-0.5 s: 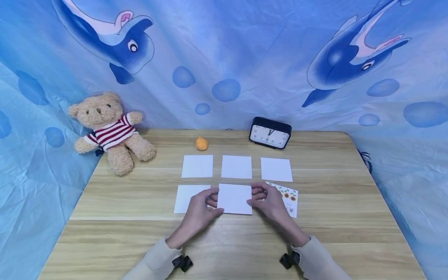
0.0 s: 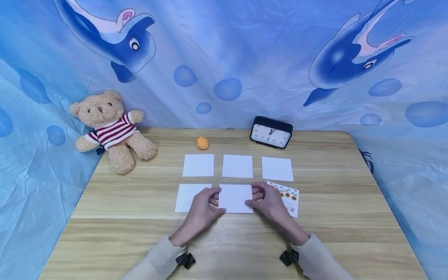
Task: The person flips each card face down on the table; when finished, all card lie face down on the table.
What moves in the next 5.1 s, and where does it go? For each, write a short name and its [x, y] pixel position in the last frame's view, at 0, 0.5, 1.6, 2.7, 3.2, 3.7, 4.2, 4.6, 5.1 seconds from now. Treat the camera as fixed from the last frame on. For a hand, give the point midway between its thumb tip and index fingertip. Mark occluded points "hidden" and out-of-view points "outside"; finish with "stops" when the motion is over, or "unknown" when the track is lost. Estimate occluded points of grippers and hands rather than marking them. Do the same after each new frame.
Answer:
left hand: [218, 203] [218, 202] [223, 201] [264, 196] [269, 196] [269, 198] [275, 200] [278, 196] [278, 193]
right hand: [245, 195] [245, 195] [265, 193] [296, 195] [299, 198] [300, 197] [298, 193] [294, 191] [284, 194]

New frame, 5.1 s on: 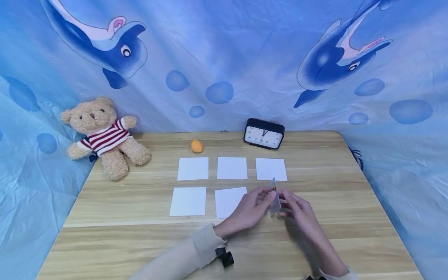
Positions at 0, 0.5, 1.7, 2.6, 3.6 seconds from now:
left hand: [272, 193] [264, 192] [256, 191] [257, 196] [258, 195]
right hand: [279, 194] [268, 201] [284, 196] stops

